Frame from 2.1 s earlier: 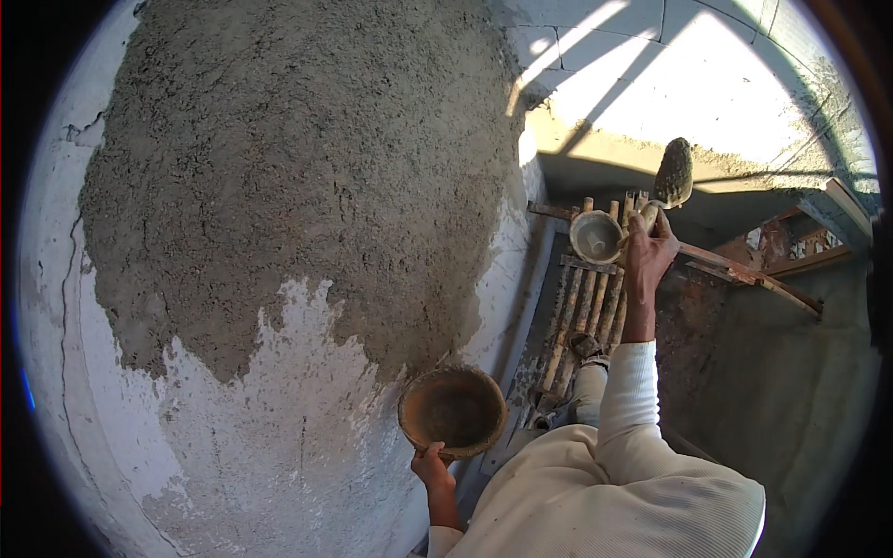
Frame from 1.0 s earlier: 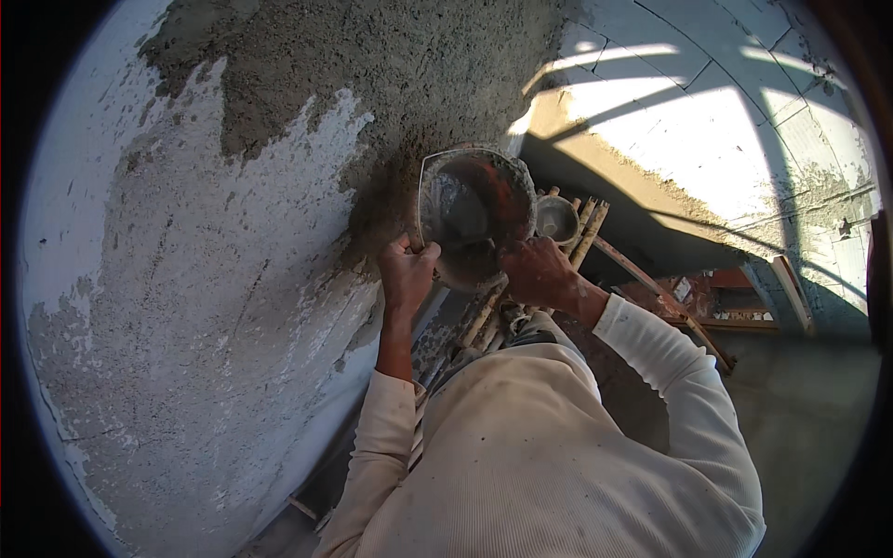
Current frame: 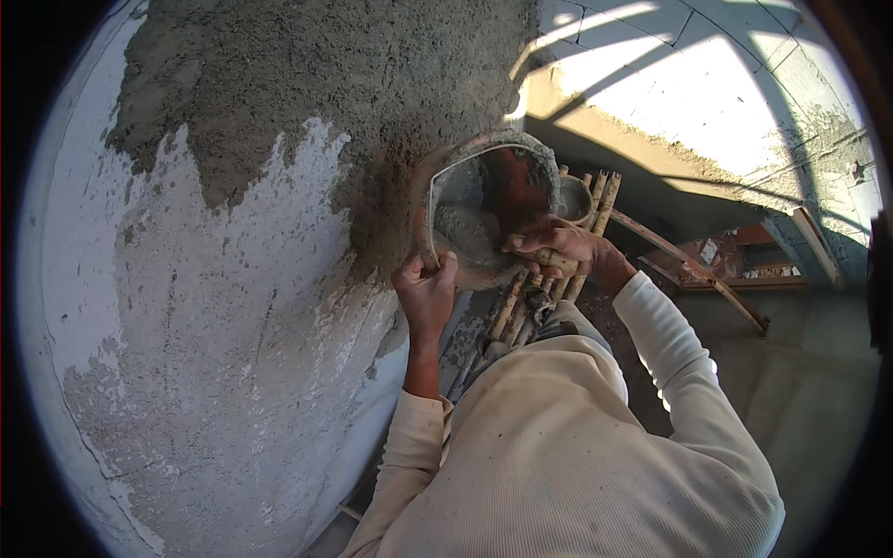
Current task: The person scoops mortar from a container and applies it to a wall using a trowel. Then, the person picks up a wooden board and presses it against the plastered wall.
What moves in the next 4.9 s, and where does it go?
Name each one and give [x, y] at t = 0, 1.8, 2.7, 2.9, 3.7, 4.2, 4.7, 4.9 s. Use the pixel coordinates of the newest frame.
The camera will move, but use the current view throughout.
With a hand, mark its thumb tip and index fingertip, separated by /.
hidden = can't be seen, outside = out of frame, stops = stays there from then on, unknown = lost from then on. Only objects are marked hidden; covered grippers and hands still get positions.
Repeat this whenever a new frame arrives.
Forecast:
orange mortar-stained bucket with wire handle: [486, 208] [497, 196] [472, 197] [465, 201] [479, 192] [491, 213] [439, 334] [435, 364]
trowel with wooden handle: [500, 243] [515, 198] [487, 185] [475, 221] [509, 208] [506, 232] [598, 155] [599, 137]
left hand: [451, 253]/[452, 260] [463, 234]/[459, 250] [447, 238]/[443, 261] [441, 243]/[442, 264] [444, 247]/[447, 249] [461, 244]/[460, 249] [419, 352]/[416, 350] [420, 381]/[415, 380]
right hand: [522, 241]/[512, 251] [544, 236]/[545, 228] [516, 215]/[512, 206] [515, 245]/[510, 234] [532, 209]/[533, 223] [529, 260]/[522, 263] [585, 173]/[583, 172] [563, 146]/[569, 148]

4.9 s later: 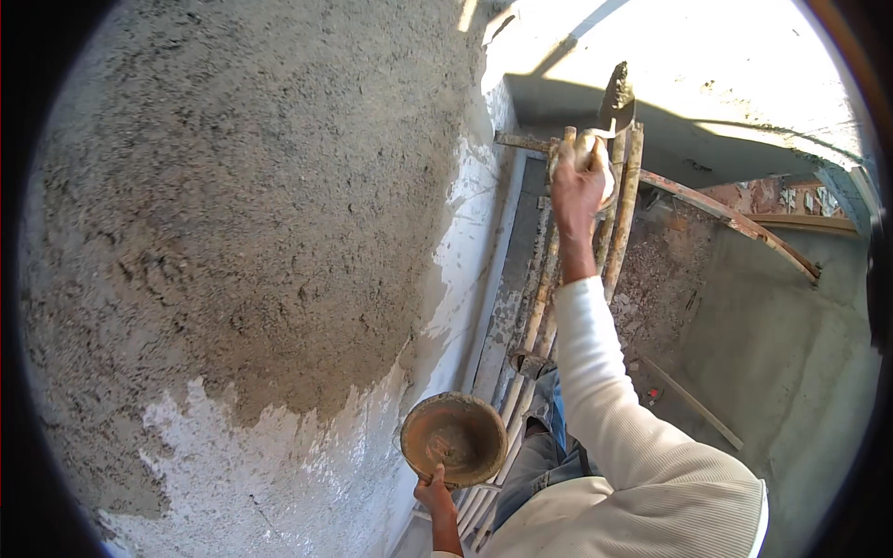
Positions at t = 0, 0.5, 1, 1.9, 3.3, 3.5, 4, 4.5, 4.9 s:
orange mortar-stained bucket with wire handle: [453, 439] [500, 429] [498, 426] [480, 431] [491, 431] [494, 431] [488, 434] [481, 415] [493, 409]
trowel with wooden handle: [611, 117] [489, 101] [452, 158] [619, 179] [454, 203] [471, 164] [426, 251] [548, 164] [514, 99]
left hand: [440, 465]/[436, 460] [483, 457]/[479, 455] [486, 455]/[479, 452] [466, 459]/[462, 455] [481, 457]/[475, 454] [482, 458]/[477, 456] [476, 458]/[471, 454] [465, 441]/[462, 439] [479, 441]/[474, 438]
right hand: [556, 147]/[567, 143] [472, 132]/[475, 130] [438, 195]/[441, 189] [559, 187]/[565, 187] [454, 219]/[448, 212] [460, 192]/[459, 181] [416, 292]/[418, 288] [530, 199]/[529, 189] [507, 133]/[502, 131]

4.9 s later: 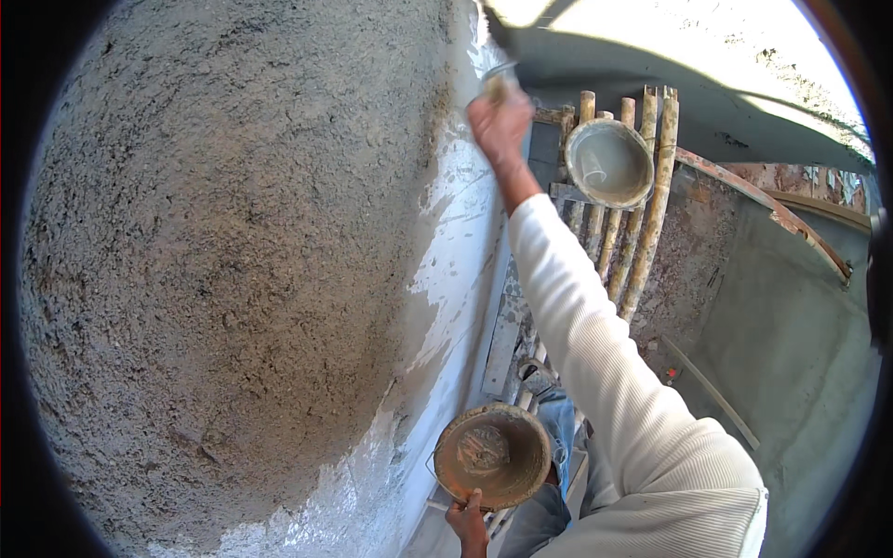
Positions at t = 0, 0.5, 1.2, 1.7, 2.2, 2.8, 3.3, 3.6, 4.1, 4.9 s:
orange mortar-stained bucket with wire handle: [491, 455] [508, 429] [711, 365] [677, 222] stops
trowel with wooden handle: [500, 59] [583, 276] [636, 495] [666, 421] [683, 361] [614, 186] [604, 187] stops
left hand: [475, 493]/[470, 487] [492, 463]/[488, 458] [614, 434]/[604, 427] [495, 529]/[495, 517] [507, 484]/[512, 485] [524, 498]/[528, 496] [516, 417]/[527, 419] [493, 365]/[502, 366] [554, 413]/[557, 420] [689, 495]/[681, 444]
right hand: [492, 111]/[485, 108] [589, 331]/[589, 310] [625, 501]/[629, 497] [654, 442]/[655, 438] [677, 397]/[679, 383] [617, 198]/[626, 211] [680, 262]/[681, 267] [691, 297]/[694, 304] [701, 378]/[699, 376] [714, 508]/[710, 460]

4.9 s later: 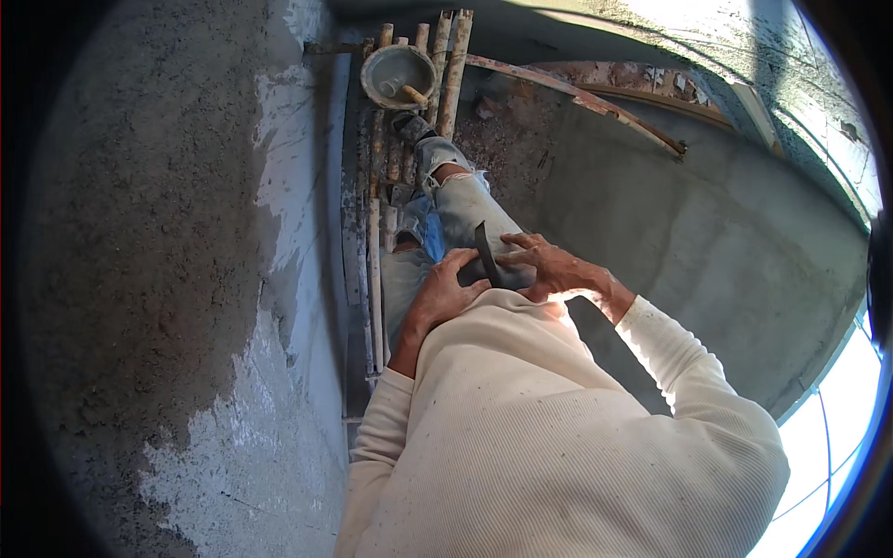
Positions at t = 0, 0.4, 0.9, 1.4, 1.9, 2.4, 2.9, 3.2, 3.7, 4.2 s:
left hand: [488, 283]/[472, 250] [477, 260]/[470, 223] [475, 251]/[468, 236] [493, 242]/[480, 232] [494, 229]/[480, 223] [488, 224]/[480, 215] [350, 246]/[354, 239] [385, 309]/[390, 301] [336, 254]/[347, 259] [281, 123]/[277, 124]
right hand: [517, 294]/[498, 257] [505, 275]/[497, 241] [529, 251]/[522, 240] [507, 234]/[496, 212] [488, 197]/[486, 185] [482, 184]/[490, 182] [488, 211]/[485, 201] [485, 210]/[512, 165] [524, 224]/[523, 226] [510, 177]/[505, 181]

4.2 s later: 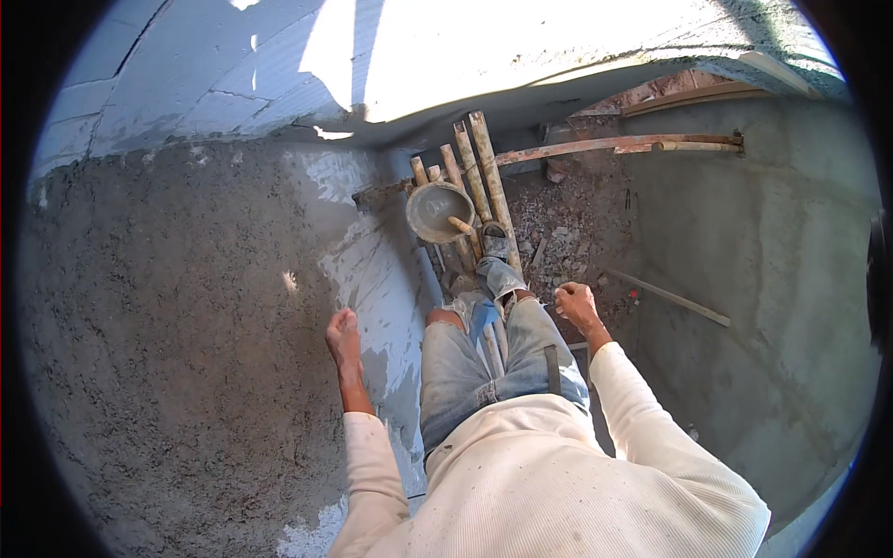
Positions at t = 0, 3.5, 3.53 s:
left hand: [350, 313]/[349, 309] [576, 256]/[591, 269] [584, 259]/[601, 272]
right hand: [558, 289]/[557, 291] [691, 549]/[764, 488] [681, 551]/[755, 492]

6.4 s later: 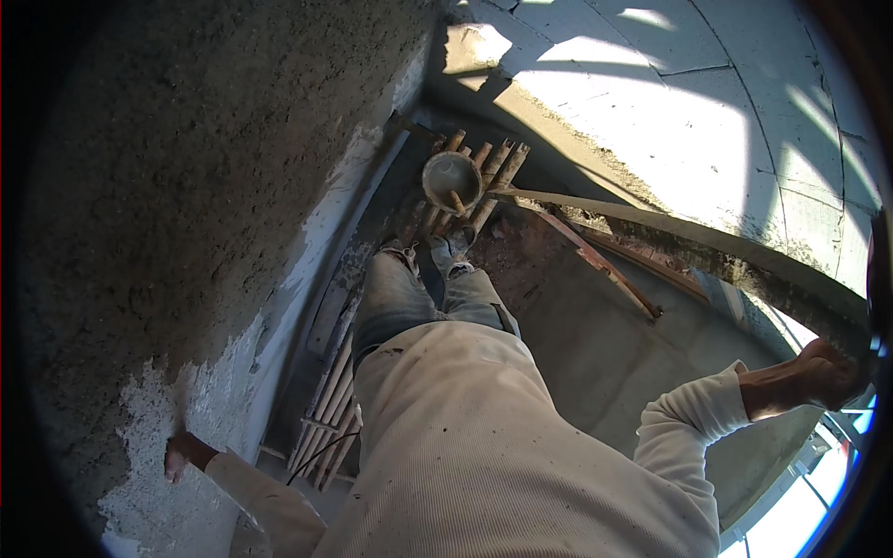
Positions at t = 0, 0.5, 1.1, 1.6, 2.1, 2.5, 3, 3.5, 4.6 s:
long wooden board: hidden [717, 274] [618, 393] [581, 425] [533, 514] [501, 531] [465, 482] [434, 480] [458, 453]
left hand: [189, 460]/[178, 472] [190, 456]/[175, 470] [171, 434]/[169, 457] [163, 446]/[174, 472] [145, 444]/[156, 447] [199, 450]/[180, 432] [492, 422]/[483, 411] [460, 436]/[456, 431] [452, 418]/[449, 417]

